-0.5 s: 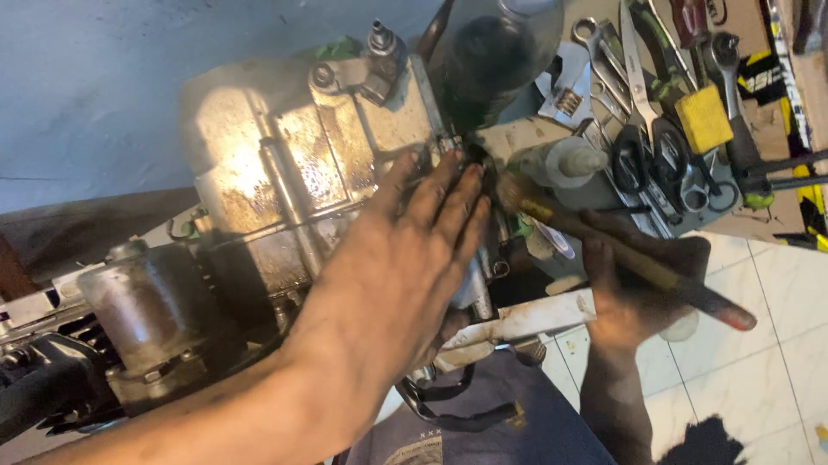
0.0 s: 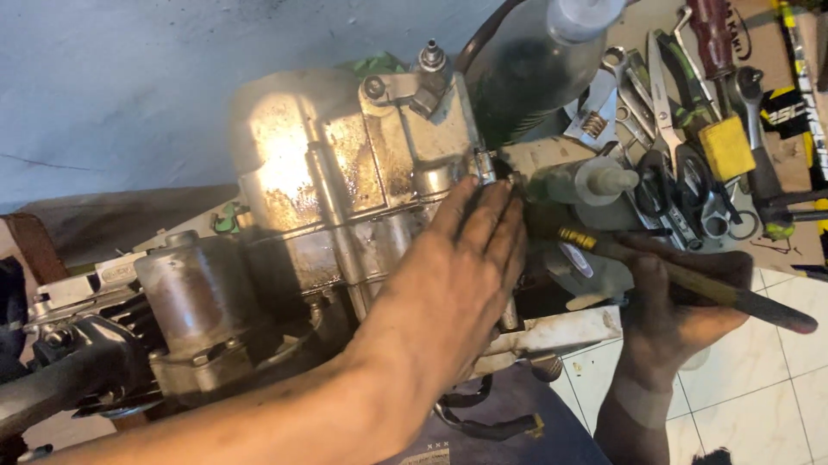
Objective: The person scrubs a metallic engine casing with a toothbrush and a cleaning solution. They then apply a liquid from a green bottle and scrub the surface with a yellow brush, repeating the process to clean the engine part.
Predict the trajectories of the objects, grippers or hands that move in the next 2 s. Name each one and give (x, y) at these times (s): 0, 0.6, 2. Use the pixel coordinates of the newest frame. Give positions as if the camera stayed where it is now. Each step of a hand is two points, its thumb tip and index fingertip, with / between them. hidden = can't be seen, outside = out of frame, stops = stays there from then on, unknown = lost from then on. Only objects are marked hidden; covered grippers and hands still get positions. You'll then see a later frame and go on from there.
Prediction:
long-handled yellow brush: (660, 267) (648, 242) (651, 260)
left hand: (455, 305)/(530, 224) (471, 333)/(511, 261) (435, 346)/(441, 245)
right hand: (647, 252)/(685, 249) (632, 240)/(711, 245) (628, 268)/(652, 237)

